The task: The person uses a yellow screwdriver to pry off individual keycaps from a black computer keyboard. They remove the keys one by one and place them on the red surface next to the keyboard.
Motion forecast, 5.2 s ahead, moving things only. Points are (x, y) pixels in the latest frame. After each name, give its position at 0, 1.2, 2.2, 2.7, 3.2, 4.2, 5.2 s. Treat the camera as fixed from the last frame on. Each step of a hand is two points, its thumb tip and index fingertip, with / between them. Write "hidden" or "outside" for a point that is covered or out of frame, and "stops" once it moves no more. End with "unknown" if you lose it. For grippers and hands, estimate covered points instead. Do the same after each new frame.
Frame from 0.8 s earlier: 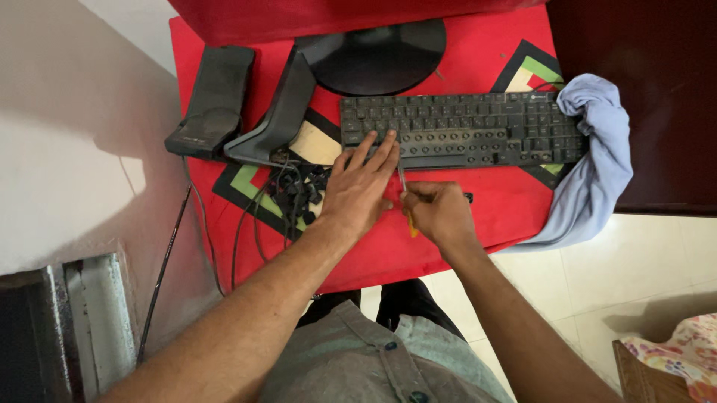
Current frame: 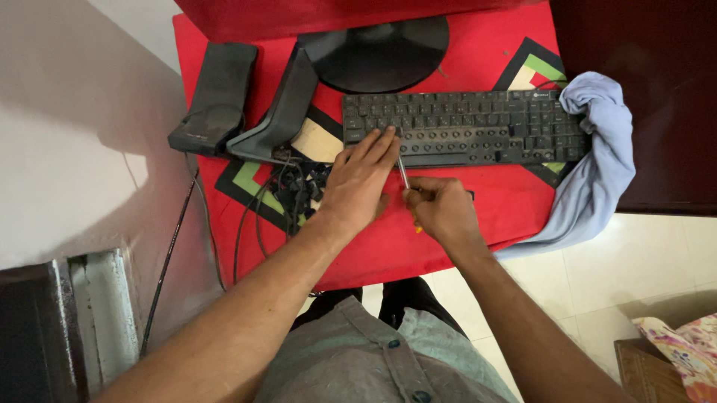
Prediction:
yellow screwdriver: (409, 193) (479, 221) (411, 160) (404, 145) (408, 121) outside outside
black keycap: hidden (355, 150) (377, 201) (373, 219) (374, 215) (596, 65) outside
left hand: (381, 197)/(396, 140) (347, 145)/(347, 142) (374, 205)/(375, 201) (368, 224)/(368, 216) (374, 222)/(370, 214) (566, 119)/(541, 50) outside
right hand: (407, 193)/(404, 188) (483, 235)/(478, 223) (419, 171)/(397, 149) (412, 158)/(391, 142) (417, 136)/(399, 121) (625, 99)/(621, 47) outside

